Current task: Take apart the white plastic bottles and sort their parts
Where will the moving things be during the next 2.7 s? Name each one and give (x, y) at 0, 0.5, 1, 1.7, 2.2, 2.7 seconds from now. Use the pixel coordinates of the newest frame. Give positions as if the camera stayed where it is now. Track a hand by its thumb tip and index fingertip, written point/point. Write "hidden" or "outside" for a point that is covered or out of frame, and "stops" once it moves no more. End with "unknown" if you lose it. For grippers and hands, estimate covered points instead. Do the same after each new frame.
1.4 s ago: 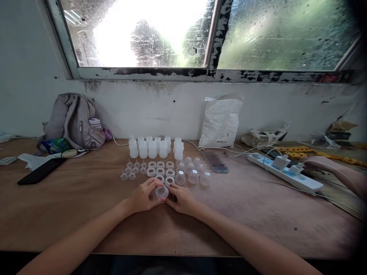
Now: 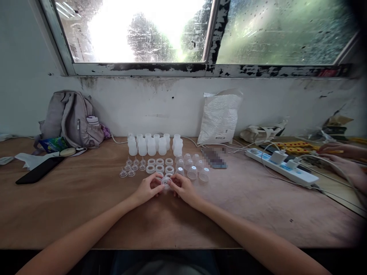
left hand: (165, 185)/(164, 179) (171, 183)/(172, 174) (167, 183)/(171, 175) (167, 185)/(169, 178) (168, 184)/(170, 177) (168, 184)/(170, 182)
right hand: (168, 181)/(169, 182) (174, 180)/(176, 177) (174, 185)/(172, 176) (174, 184)/(171, 179) (174, 184)/(171, 180) (173, 184)/(172, 183)

